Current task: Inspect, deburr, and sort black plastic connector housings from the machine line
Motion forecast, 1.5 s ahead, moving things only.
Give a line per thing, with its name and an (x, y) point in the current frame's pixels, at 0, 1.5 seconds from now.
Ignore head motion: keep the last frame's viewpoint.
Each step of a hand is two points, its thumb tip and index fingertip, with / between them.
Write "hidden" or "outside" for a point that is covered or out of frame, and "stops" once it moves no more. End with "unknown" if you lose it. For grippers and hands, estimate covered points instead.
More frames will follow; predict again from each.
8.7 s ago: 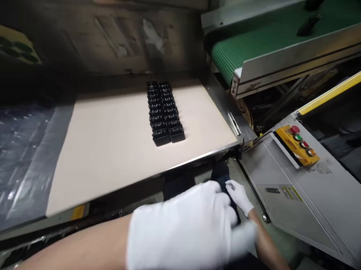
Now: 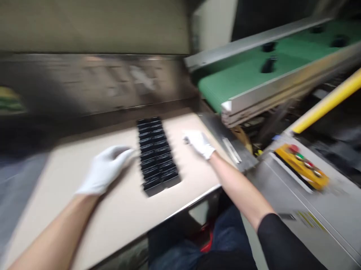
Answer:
left hand: (142, 146)/(138, 146) (129, 150)/(130, 150)

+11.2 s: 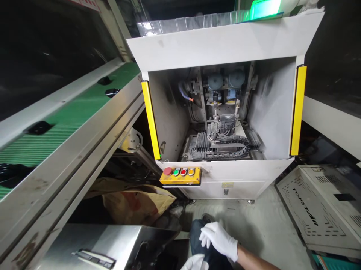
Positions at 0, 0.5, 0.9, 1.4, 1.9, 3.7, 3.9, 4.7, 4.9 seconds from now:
black plastic connector housing: (215, 97) (215, 97) (215, 97) (197, 99) (198, 98) (185, 166) outside hidden hidden
black plastic connector housing: (232, 95) (232, 95) (232, 95) (221, 97) (220, 94) hidden hidden hidden hidden
right hand: (200, 227)/(201, 241) (204, 234)/(207, 245) (223, 224)/(222, 229) (217, 103)/(221, 100) (213, 102)/(216, 100) unknown

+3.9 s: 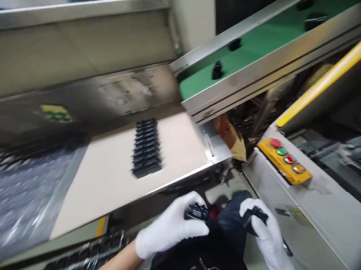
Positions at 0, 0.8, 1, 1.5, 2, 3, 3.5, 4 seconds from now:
black plastic connector housing: (196, 212) (98, 161) (97, 163) (97, 163) hidden hidden hidden hidden
black plastic connector housing: (140, 170) (140, 170) (140, 170) (133, 182) (224, 228) outside outside outside
black plastic connector housing: (154, 166) (154, 166) (154, 166) (155, 174) (255, 241) outside outside outside
left hand: (210, 237)/(204, 217) (97, 166)/(99, 158) (103, 170)/(97, 158) (136, 184)/(134, 172) (227, 223)/(226, 223) outside outside outside

